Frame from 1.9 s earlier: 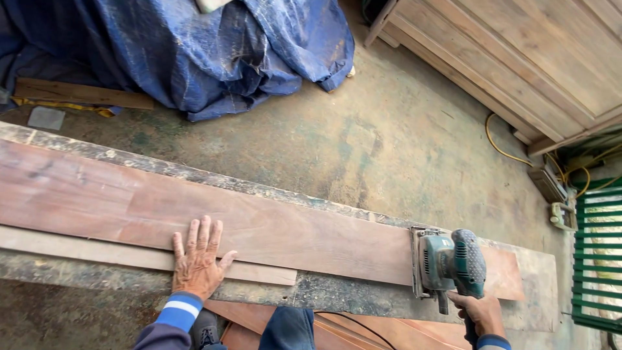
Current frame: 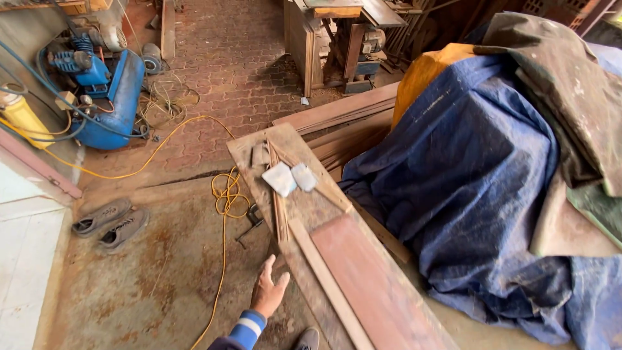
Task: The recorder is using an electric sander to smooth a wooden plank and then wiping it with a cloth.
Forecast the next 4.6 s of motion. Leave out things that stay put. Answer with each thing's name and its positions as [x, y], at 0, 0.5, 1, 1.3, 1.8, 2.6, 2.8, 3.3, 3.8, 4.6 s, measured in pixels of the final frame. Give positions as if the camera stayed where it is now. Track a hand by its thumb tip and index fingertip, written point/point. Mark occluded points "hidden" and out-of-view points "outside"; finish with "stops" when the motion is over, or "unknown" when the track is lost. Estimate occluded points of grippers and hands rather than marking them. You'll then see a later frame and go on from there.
large pale blue sandpaper sheet: [279, 179] [279, 179] [290, 185] [308, 195] [388, 279] [379, 279] [380, 280] [376, 279] [354, 272] outside
small folded pale blue sandpaper: [303, 177] [303, 177] [312, 177] [344, 226] [365, 331] outside outside outside outside outside
left hand: [286, 276]/[273, 256] [275, 193]/[256, 188] [280, 195]/[273, 187] [292, 218]/[295, 213] [351, 296]/[377, 292] [344, 290]/[367, 286] [345, 290]/[369, 286] [341, 289]/[363, 286] [334, 287]/[345, 287] outside

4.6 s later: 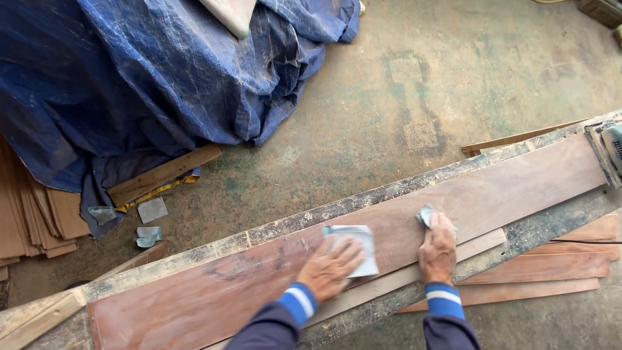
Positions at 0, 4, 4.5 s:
teal electric sander: [611, 148] [396, 257] [367, 264]
large pale blue sandpaper sheet: [351, 250] [195, 292] [199, 289]
left hand: [339, 283]/[353, 254] [217, 306]/[203, 286] [221, 301]/[208, 281]
right hand: [428, 229]/[430, 216] [450, 280]/[426, 249] [420, 280]/[408, 261]

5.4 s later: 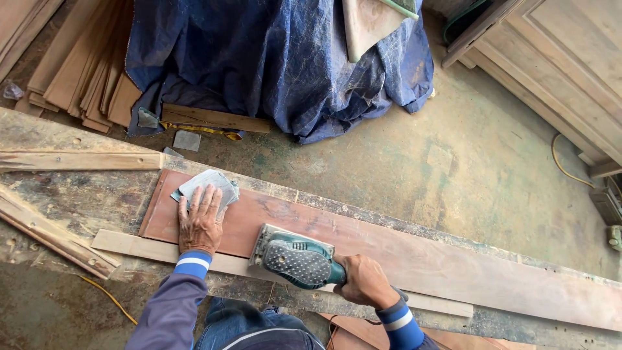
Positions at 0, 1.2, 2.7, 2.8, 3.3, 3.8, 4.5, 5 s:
teal electric sander: [296, 259] [414, 253] [495, 270] [506, 276] [530, 284] [530, 270] stops
large pale blue sandpaper sheet: [208, 192] [209, 189] [328, 236] [368, 254] [366, 247] [315, 235] [321, 216] [260, 197]
small folded pale blue sandpaper: hidden hidden hidden hidden hidden hidden [363, 251] [350, 238]
left hand: [225, 208]/[219, 189] [227, 206]/[221, 187] [320, 255]/[335, 241] [355, 267]/[372, 256] [357, 258]/[374, 250] [312, 256]/[332, 240] [318, 240]/[325, 224] [248, 228]/[268, 207]
right hand: [339, 289]/[338, 271] [437, 293]/[443, 285] [482, 312]/[489, 309] [492, 317]/[500, 316] [512, 328]/[520, 333] [532, 317]/[572, 310] [344, 263]/[367, 243] [341, 246]/[354, 232]

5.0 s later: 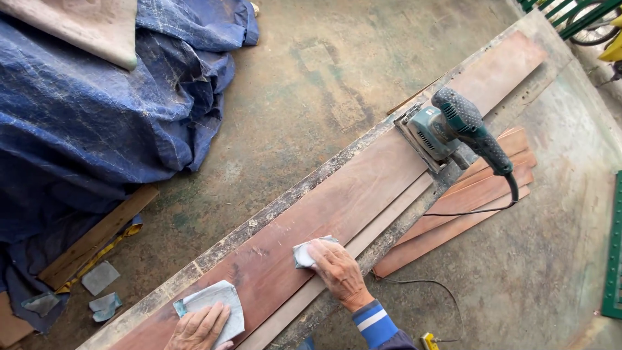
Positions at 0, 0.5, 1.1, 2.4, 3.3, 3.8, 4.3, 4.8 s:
small folded pale blue sandpaper: [313, 252] [286, 280] [367, 229] [336, 242] [307, 240] [298, 229] [266, 273] [271, 279]
left hand: [233, 342]/[227, 309] [218, 332]/[226, 306] [222, 332]/[225, 303] [214, 327]/[224, 302] [220, 318]/[227, 304] unknown
right hand: [314, 265]/[311, 244] [288, 287]/[286, 272] [351, 240]/[351, 235] [331, 248]/[335, 244] [312, 250]/[302, 238] [305, 243]/[291, 228] [282, 267]/[282, 253] [283, 280]/[272, 263]

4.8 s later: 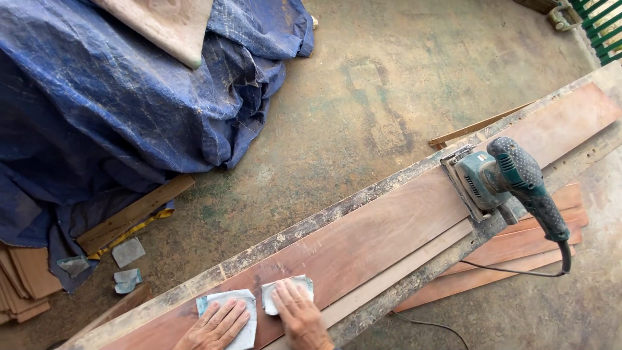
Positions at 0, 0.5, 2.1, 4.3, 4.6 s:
large pale blue sandpaper sheet: [229, 316] outside outside hidden [164, 348]
small folded pale blue sandpaper: [287, 294] [264, 315] [252, 281] [352, 265] [364, 269]
left hand: [231, 332]/[245, 312] outside outside unknown
right hand: [298, 297]/[289, 278] [268, 317]/[277, 298] [263, 287]/[252, 274] [360, 278]/[353, 260] [363, 278]/[370, 265]

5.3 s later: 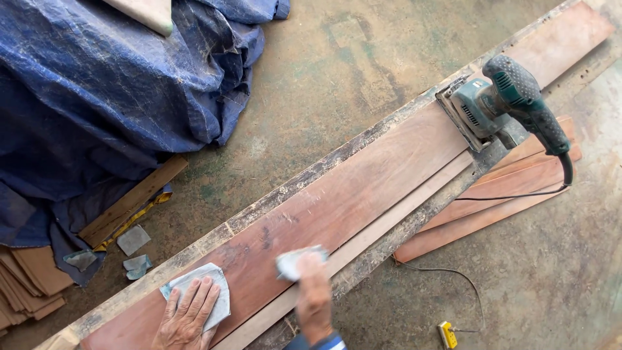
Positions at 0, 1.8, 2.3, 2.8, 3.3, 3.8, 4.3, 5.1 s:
large pale blue sandpaper sheet: [199, 296] hidden [251, 273] [333, 200] [276, 229] stops
small folded pale blue sandpaper: [300, 262] [330, 250] [362, 198] [379, 149] [376, 144] [401, 162] [409, 175] [383, 170]
right hand: [303, 275]/[306, 258] [335, 262]/[329, 250] [373, 206]/[369, 189] [382, 159]/[376, 149] [366, 151]/[367, 141] [390, 169]/[396, 155] [403, 184]/[403, 173] [376, 176]/[375, 172]

